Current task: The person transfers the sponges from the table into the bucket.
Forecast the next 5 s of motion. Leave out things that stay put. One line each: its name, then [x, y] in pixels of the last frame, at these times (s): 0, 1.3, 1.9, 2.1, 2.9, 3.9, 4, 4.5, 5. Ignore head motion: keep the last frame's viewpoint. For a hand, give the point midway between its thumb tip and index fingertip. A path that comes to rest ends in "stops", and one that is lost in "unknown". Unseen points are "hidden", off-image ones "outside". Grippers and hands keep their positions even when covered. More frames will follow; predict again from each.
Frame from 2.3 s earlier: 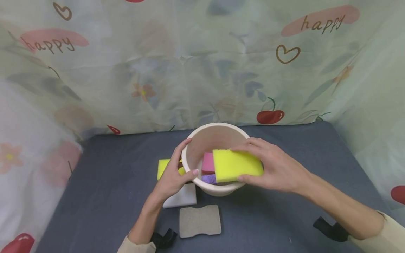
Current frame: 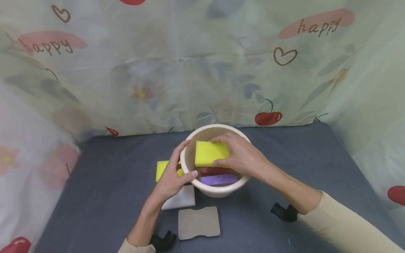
left hand: [195, 154] [194, 154] [189, 155] [187, 160] [190, 196] [194, 219] [195, 220] [198, 220] [201, 222]
right hand: [212, 152] [212, 149] [226, 139] [233, 138] [243, 142] [246, 149] stops

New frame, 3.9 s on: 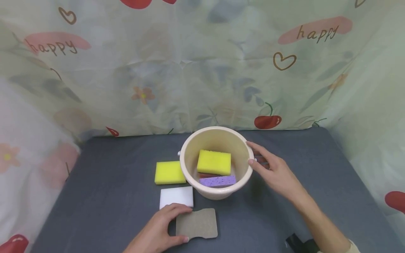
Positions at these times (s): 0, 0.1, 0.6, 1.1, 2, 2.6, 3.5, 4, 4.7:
gray wavy-edged sponge: [196, 224] [196, 224] [197, 224] [200, 226] [201, 231] [204, 229] [210, 224] [210, 205] [208, 175]
left hand: [193, 220] [193, 221] [197, 222] [199, 224] [200, 225] [201, 225] [206, 222] [204, 203] [203, 176]

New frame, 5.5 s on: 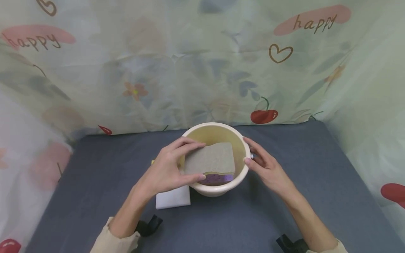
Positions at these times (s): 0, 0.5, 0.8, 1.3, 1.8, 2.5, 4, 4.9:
gray wavy-edged sponge: [209, 160] [212, 154] [215, 153] [218, 155] [219, 157] [217, 163] stops
left hand: [206, 160] [209, 155] [211, 157] [213, 158] [214, 159] [215, 163] [183, 155] [171, 160]

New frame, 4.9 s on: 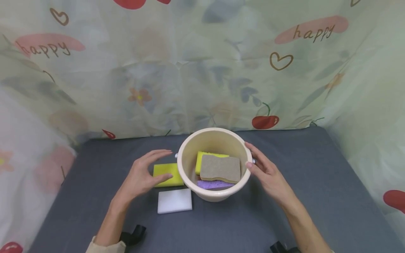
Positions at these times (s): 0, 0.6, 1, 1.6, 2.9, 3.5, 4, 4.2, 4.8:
yellow sponge with green scouring pad: [169, 174] [169, 174] [169, 175] [169, 175] [159, 156] [158, 146] [164, 139] [168, 138] [186, 142]
left hand: [174, 163] [169, 166] [170, 170] [171, 173] [162, 156] [157, 146] [163, 140] [167, 139] [185, 141]

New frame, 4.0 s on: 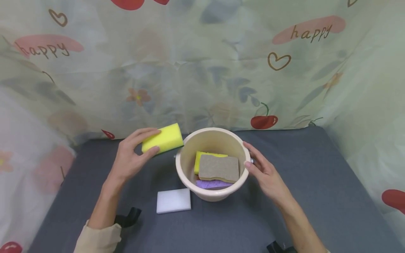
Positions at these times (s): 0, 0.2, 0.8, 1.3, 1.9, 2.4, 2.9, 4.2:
yellow sponge with green scouring pad: [163, 139] [167, 138] [184, 142] [201, 144] [211, 147] [213, 148] [209, 157] [209, 157]
left hand: [162, 140] [166, 139] [183, 141] [200, 143] [208, 147] [210, 146] [208, 146] [174, 161]

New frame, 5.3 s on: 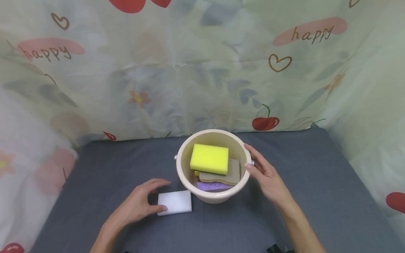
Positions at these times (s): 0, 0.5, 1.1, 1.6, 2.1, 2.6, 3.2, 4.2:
white sponge: [175, 202] [174, 203] [174, 203] [171, 200] [162, 192] [148, 176] [150, 159] [194, 156]
left hand: [171, 193] [173, 199] [174, 201] [172, 198] [161, 190] [147, 172] [147, 156] [189, 154]

